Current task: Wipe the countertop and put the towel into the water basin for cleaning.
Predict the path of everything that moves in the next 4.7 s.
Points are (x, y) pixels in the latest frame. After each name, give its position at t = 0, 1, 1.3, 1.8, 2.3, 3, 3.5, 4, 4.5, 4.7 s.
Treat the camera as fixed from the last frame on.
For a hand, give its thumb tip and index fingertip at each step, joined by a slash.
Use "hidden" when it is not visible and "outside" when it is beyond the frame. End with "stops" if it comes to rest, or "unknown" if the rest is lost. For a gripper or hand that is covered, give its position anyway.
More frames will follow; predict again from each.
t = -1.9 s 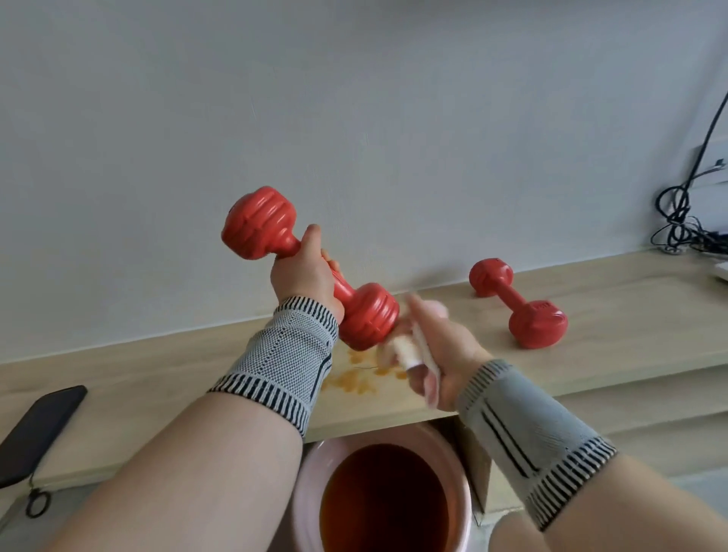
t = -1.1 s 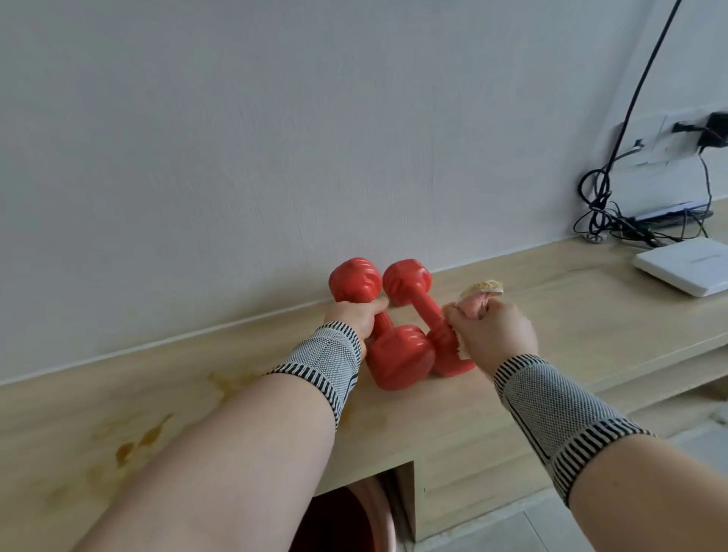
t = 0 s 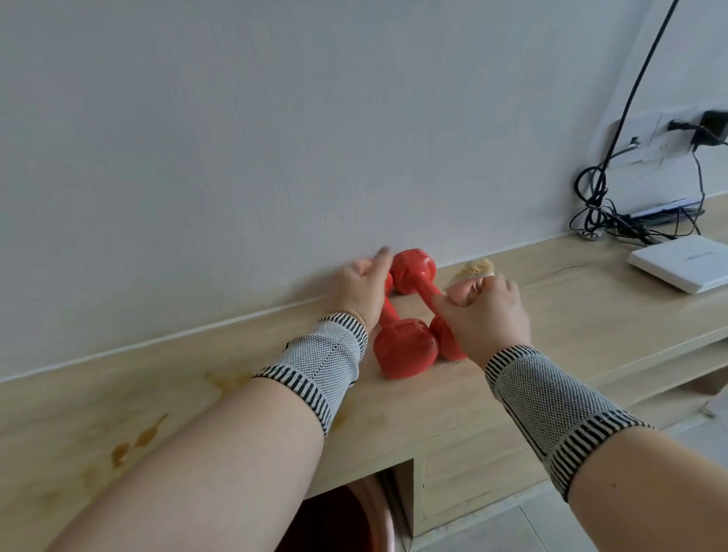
pink and white towel: (470, 283) (323, 402) (275, 386) (279, 397) (162, 400) (96, 477) (343, 419) (144, 495) outside outside
left hand: (392, 248)/(394, 276) (175, 410)/(167, 386) (133, 417)/(153, 388) (106, 438)/(102, 402) (1, 458)/(14, 429) (27, 485)/(45, 451) (144, 478)/(149, 431) (95, 493)/(128, 465) outside outside
right hand: (435, 294)/(475, 284) (297, 372)/(338, 357) (230, 382)/(254, 345) (268, 391)/(279, 356) (123, 403)/(171, 357) (52, 509)/(97, 428) (311, 432)/(350, 387) (130, 537)/(139, 477) outside (257, 524)/(255, 531)

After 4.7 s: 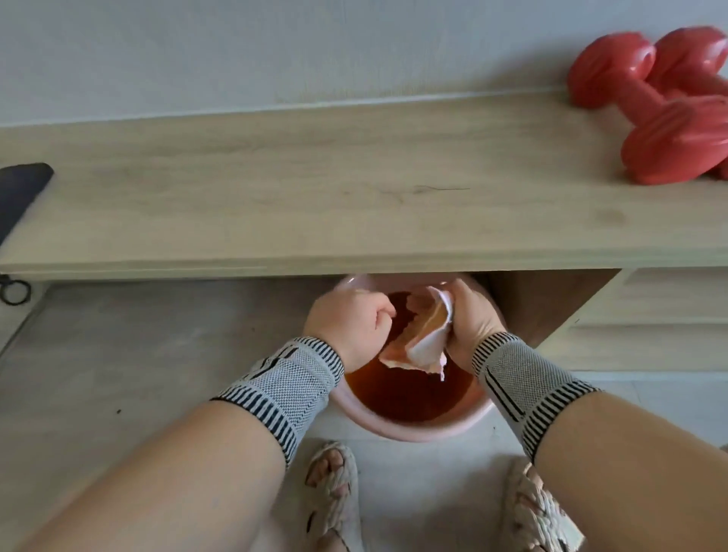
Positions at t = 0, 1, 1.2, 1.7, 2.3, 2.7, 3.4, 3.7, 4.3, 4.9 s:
pink and white towel: (422, 336) (408, 366) (399, 365) (403, 370) (401, 366) (406, 370) (401, 369) (402, 370) (403, 364) (402, 362)
left hand: (381, 303)/(397, 306) (397, 364)/(390, 372) (400, 343)/(406, 360) (404, 341)/(402, 361) (403, 339)/(407, 357) (396, 356)/(386, 363) (404, 345)/(403, 358) (398, 352)/(397, 362) (397, 349)/(392, 359) (397, 342)/(394, 353)
right hand: (426, 291)/(413, 300) (425, 362)/(432, 367) (397, 348)/(396, 354) (402, 351)/(402, 363) (396, 342)/(397, 355) (426, 370)/(425, 369) (405, 353)/(410, 350) (412, 357)/(420, 372) (418, 350)/(423, 363) (421, 347)/(426, 363)

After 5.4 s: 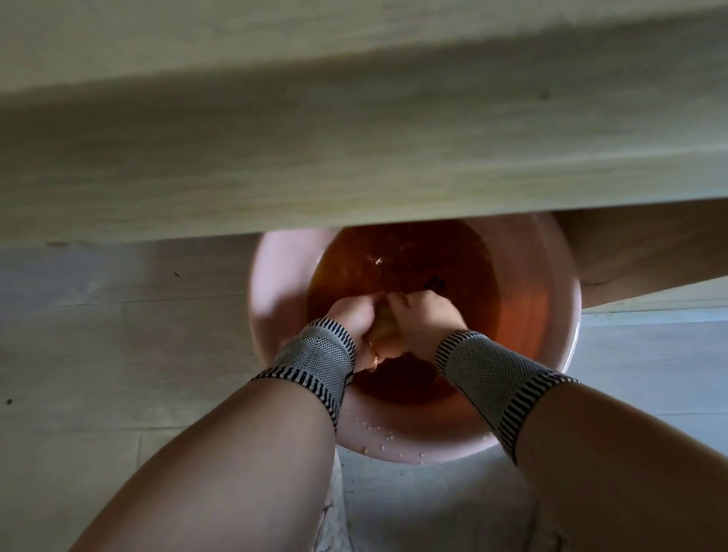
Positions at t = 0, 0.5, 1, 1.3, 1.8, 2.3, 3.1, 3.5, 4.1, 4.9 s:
pink and white towel: (386, 330) (403, 325) (444, 289) (443, 251) (453, 267) (441, 276) hidden hidden hidden (384, 330)
left hand: (393, 296)/(400, 307) (402, 293)/(419, 304) (446, 311)/(428, 269) (453, 266)/(423, 262) (477, 340)/(471, 362) (440, 271)/(418, 247) (413, 347)/(405, 343) (427, 289)/(422, 283) (419, 273)/(415, 263) (364, 257)/(391, 274)
right hand: (388, 310)/(403, 303) (400, 326)/(407, 335) (444, 255)/(449, 282) (465, 239)/(477, 229) (442, 261)/(429, 188) (443, 282)/(450, 276) (458, 262)/(455, 234) (451, 291)/(456, 286) (429, 311)/(446, 311) (452, 428)/(459, 430)

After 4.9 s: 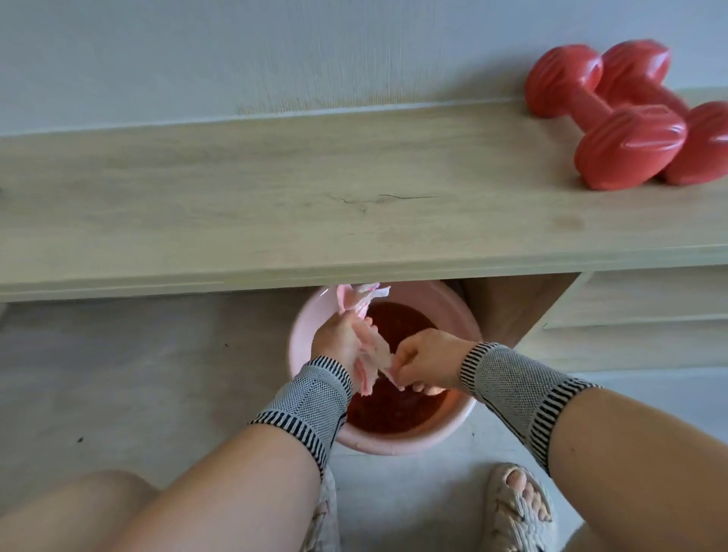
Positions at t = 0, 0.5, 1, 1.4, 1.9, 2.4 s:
pink and white towel: (369, 339) (377, 344) (409, 361) (417, 352) (472, 377) (474, 373)
left hand: (361, 312)/(372, 318) (338, 318)/(350, 317) (374, 316)/(417, 326) (399, 361)/(414, 332) (470, 400)/(465, 393) (473, 406)/(460, 388)
right hand: (396, 379)/(398, 375) (437, 362)/(430, 370) (431, 315)/(433, 338) (438, 342)/(437, 343) (500, 374)/(499, 364) (478, 387)/(479, 361)

